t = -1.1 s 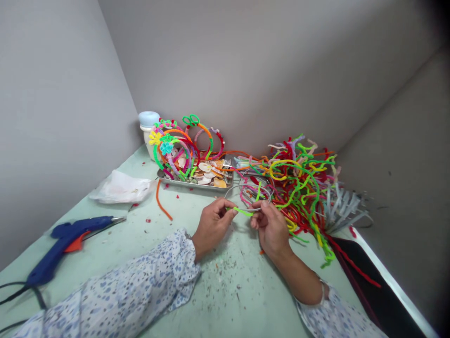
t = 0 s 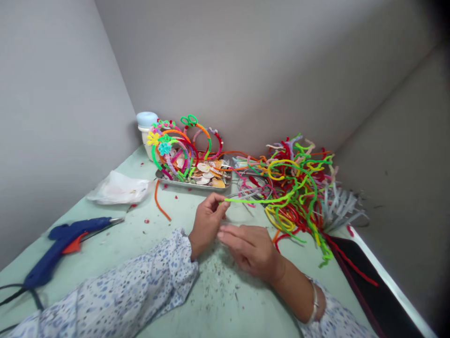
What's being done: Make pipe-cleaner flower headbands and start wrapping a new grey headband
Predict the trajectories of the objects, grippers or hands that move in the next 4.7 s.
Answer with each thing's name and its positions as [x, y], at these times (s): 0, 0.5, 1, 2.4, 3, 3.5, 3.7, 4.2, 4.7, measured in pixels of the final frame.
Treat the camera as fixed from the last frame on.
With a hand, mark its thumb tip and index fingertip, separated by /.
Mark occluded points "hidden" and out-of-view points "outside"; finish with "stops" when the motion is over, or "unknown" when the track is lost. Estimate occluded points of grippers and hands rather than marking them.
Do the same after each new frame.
lime green pipe cleaner: [267, 201] [279, 226] [278, 219] [268, 190] [270, 196] [270, 200] [271, 200] [272, 201] [275, 201]
left hand: [229, 202]/[228, 203] [236, 209]/[235, 210] [236, 208]/[234, 212] [235, 207]/[232, 216] [235, 209]/[232, 217] stops
right hand: [233, 241]/[221, 235] [261, 201]/[255, 203] [260, 203]/[255, 210] [247, 207]/[242, 211] [247, 208]/[242, 213] [247, 209]/[242, 213] stops

